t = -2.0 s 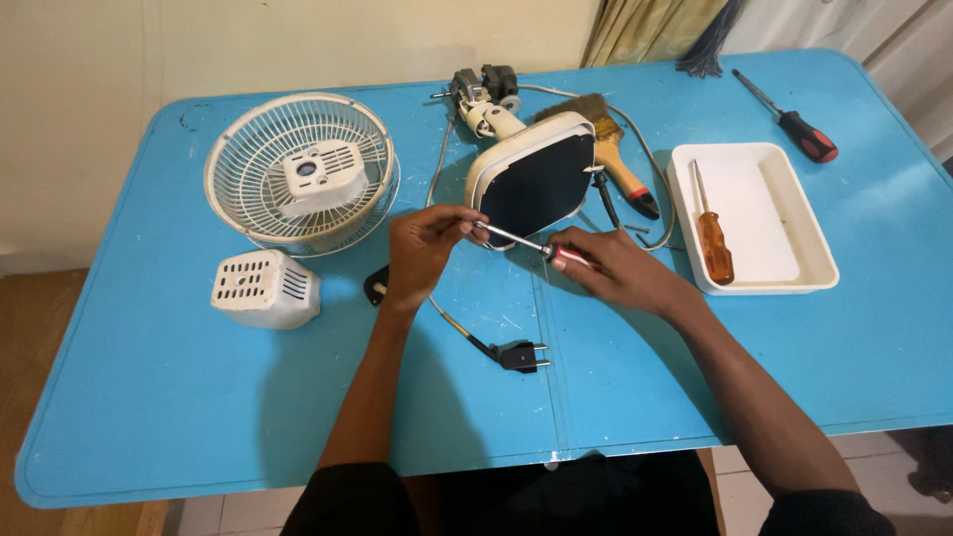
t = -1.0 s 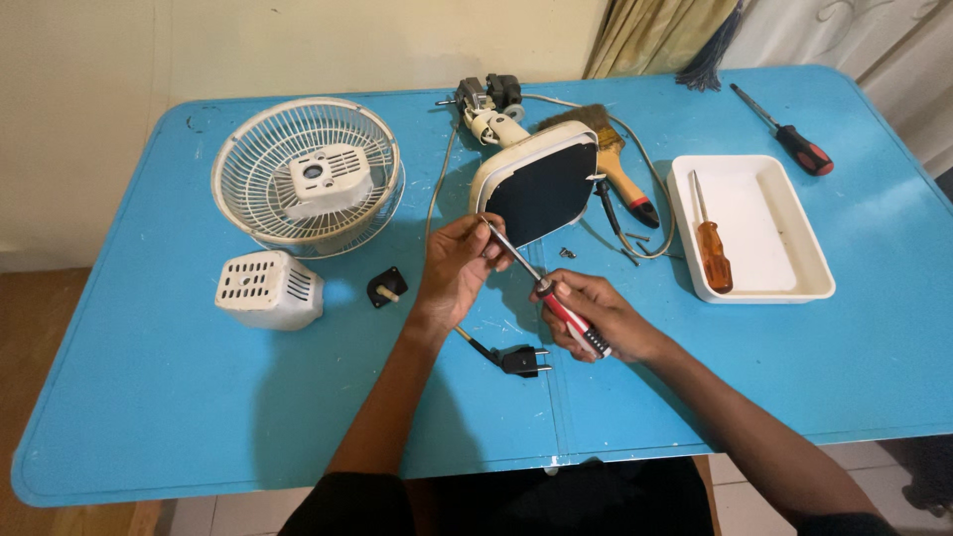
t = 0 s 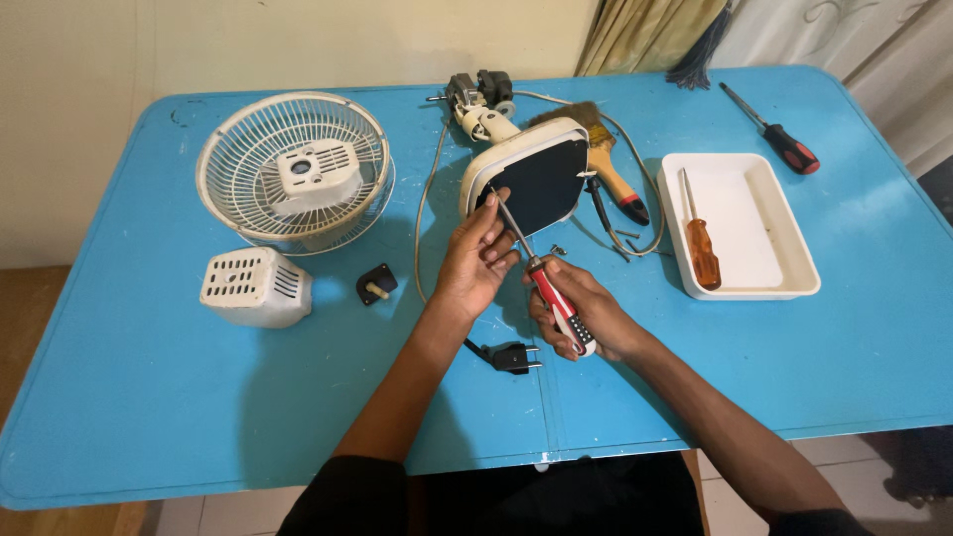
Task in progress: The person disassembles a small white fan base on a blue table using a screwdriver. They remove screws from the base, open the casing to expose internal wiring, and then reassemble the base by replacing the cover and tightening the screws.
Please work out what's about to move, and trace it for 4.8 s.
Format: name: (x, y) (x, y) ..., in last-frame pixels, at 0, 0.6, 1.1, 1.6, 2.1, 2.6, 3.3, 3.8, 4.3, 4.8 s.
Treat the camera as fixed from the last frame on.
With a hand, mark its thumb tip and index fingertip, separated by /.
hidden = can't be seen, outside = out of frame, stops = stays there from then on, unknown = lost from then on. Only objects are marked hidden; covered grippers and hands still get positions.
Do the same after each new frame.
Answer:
screwdriver with stars-and-stripes handle: (541, 280) (543, 278) (543, 276) (538, 274) (538, 266) (534, 268) (531, 269) (525, 269) stops
left hand: (489, 200)/(510, 192) (490, 202)/(511, 195) (510, 228)/(530, 225) (513, 231)/(527, 238) (510, 228)/(522, 229) (511, 227)/(519, 229) (509, 226)/(519, 237) (465, 206)/(446, 178) (468, 210)/(459, 174) (473, 213)/(464, 174)

